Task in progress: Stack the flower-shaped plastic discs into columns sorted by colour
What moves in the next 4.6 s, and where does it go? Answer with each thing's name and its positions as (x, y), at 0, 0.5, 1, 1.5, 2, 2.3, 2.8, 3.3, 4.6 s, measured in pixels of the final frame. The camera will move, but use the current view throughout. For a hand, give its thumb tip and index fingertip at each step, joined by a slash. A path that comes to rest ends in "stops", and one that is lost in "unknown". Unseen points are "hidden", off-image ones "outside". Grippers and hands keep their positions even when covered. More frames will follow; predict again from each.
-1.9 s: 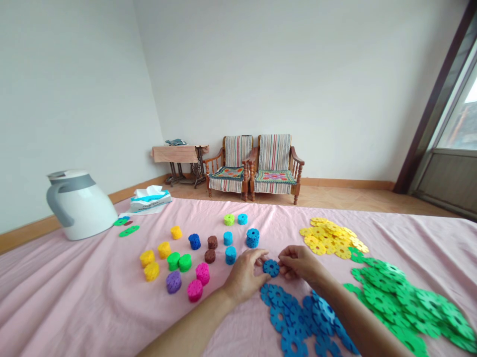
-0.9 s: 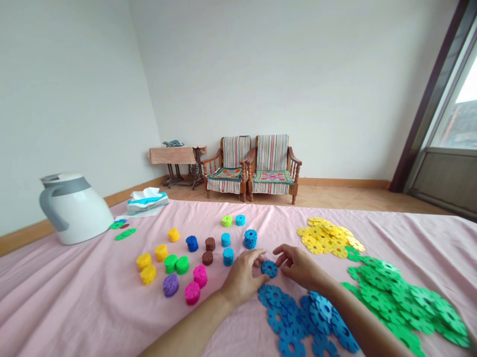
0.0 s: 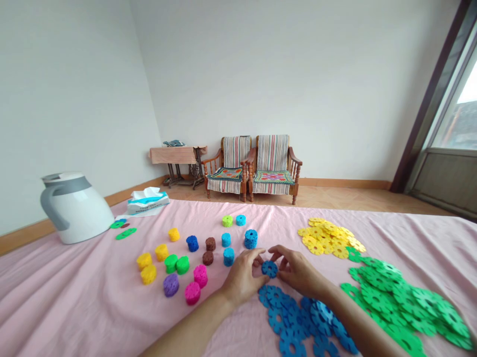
blue flower disc: hidden hidden hidden (278, 300) (270, 264) (269, 266) (269, 267) (269, 268) hidden
left hand: (266, 280)/(267, 251) (266, 278)/(270, 263) (255, 268)/(265, 260) (254, 271)/(267, 262) (260, 274)/(267, 253) (265, 281)/(268, 255) (266, 281)/(268, 254) stops
right hand: (282, 273)/(268, 256) (283, 271)/(269, 253) (285, 318)/(271, 289) (286, 311)/(276, 291) (275, 261)/(277, 263) (274, 263)/(277, 264) (277, 263)/(277, 264) (280, 268)/(276, 267) (272, 261)/(278, 263)

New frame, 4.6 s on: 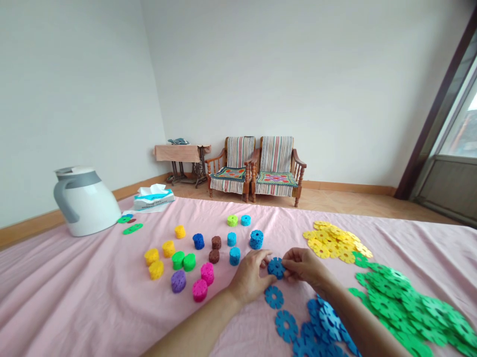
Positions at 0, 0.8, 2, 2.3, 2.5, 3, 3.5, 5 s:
blue flower disc: hidden hidden hidden hidden hidden (340, 298) (318, 287) (276, 264)
left hand: (275, 280)/(276, 254) (274, 280)/(277, 257) (274, 280)/(276, 257) (273, 281)/(276, 255) (273, 281)/(276, 255) (273, 280)/(276, 258) (273, 279)/(276, 257) (276, 278)/(274, 244)
right hand: (278, 261)/(285, 264) (283, 259)/(285, 261) (287, 266)/(275, 259) (290, 267)/(276, 259) (292, 261)/(281, 254) (354, 307)/(342, 293) (319, 285)/(321, 281) (290, 269)/(277, 258)

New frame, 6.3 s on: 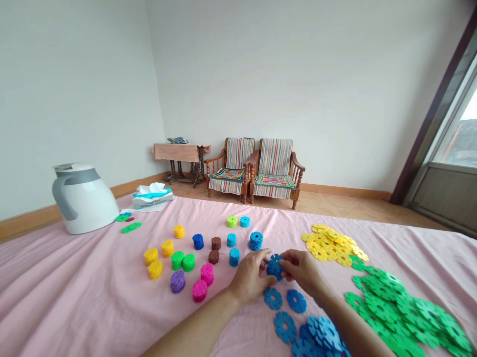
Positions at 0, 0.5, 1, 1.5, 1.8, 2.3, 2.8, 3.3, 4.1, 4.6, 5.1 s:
blue flower disc: (296, 300) (296, 300) (294, 300) (282, 259) (276, 262) (275, 264) (275, 264) hidden hidden hidden hidden
left hand: (275, 281)/(274, 252) (273, 281)/(274, 254) (273, 277)/(272, 249) (273, 277)/(273, 247) (273, 278)/(273, 247) (272, 281)/(272, 248) (265, 279)/(271, 250) (257, 289)/(272, 287) outside stops
right hand: (280, 261)/(278, 263) (285, 261)/(282, 262) (304, 312)/(297, 292) (286, 254)/(289, 259) (283, 259)/(285, 261) (292, 267)/(281, 260) (292, 280)/(276, 252) (285, 284)/(264, 259) (281, 279)/(267, 273) (281, 283)/(268, 251) (284, 279)/(278, 249)

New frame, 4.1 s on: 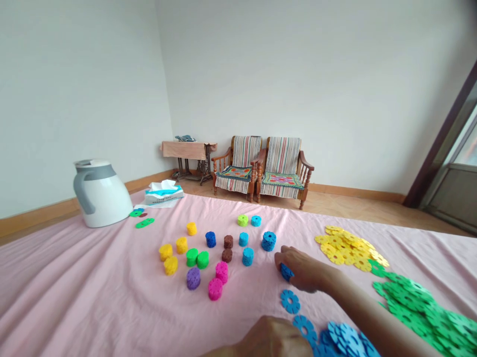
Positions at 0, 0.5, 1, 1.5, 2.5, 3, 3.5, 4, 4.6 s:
stack of blue flower discs: (286, 271) (286, 271) (288, 268) (278, 262) (274, 259) stops
blue flower disc: (290, 301) (290, 301) (290, 301) (290, 301) (290, 301) (290, 301) (290, 301) (295, 305) (293, 311)
left hand: outside outside outside outside (296, 321)/(294, 307) (301, 327)/(291, 297) (285, 308)/(290, 286) (301, 324)/(302, 302) (303, 335)/(300, 310)
right hand: (297, 281)/(282, 273) (297, 285)/(282, 251) (299, 280)/(292, 249) (290, 274)/(282, 247) (317, 267)/(310, 256) stops

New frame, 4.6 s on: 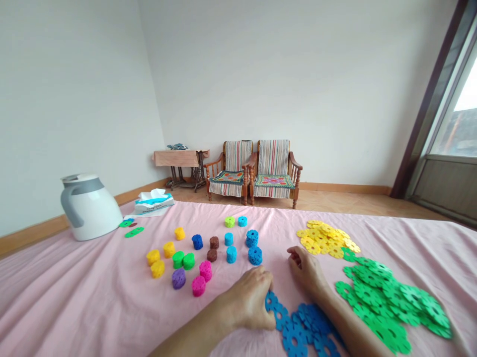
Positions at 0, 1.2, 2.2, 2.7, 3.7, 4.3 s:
blue flower disc: (271, 300) (257, 250) (255, 251) (255, 251) hidden hidden
blue flower disc: (280, 316) (280, 316) (279, 317) (271, 316) (253, 242) (257, 247)
left hand: (274, 319)/(273, 298) (255, 256)/(259, 252) (280, 340)/(281, 315) (269, 344)/(273, 310) (251, 252)/(253, 240) (254, 256)/(256, 246)

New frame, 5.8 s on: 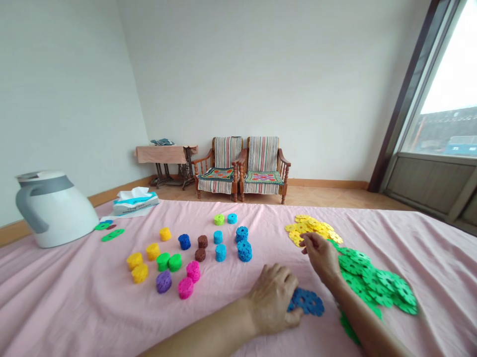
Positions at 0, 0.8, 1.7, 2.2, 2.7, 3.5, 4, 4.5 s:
pile of blue flower discs: (300, 300) (267, 285) (262, 290) stops
blue flower disc: hidden hidden (275, 257) (274, 260) (272, 260) (244, 247) stops
left hand: (304, 317)/(295, 294) (259, 267)/(267, 273) (233, 279)/(246, 273) (237, 289)/(242, 254) (239, 288)/(236, 252) (240, 285)/(237, 248) (241, 281)/(236, 244) (247, 275)/(238, 237)
right hand: (303, 237)/(300, 238) (284, 249)/(279, 247) (278, 256)/(274, 249) (282, 265)/(277, 260) (274, 262)/(274, 256) (249, 242)/(251, 245) (259, 256)/(253, 241) (256, 256)/(250, 239)

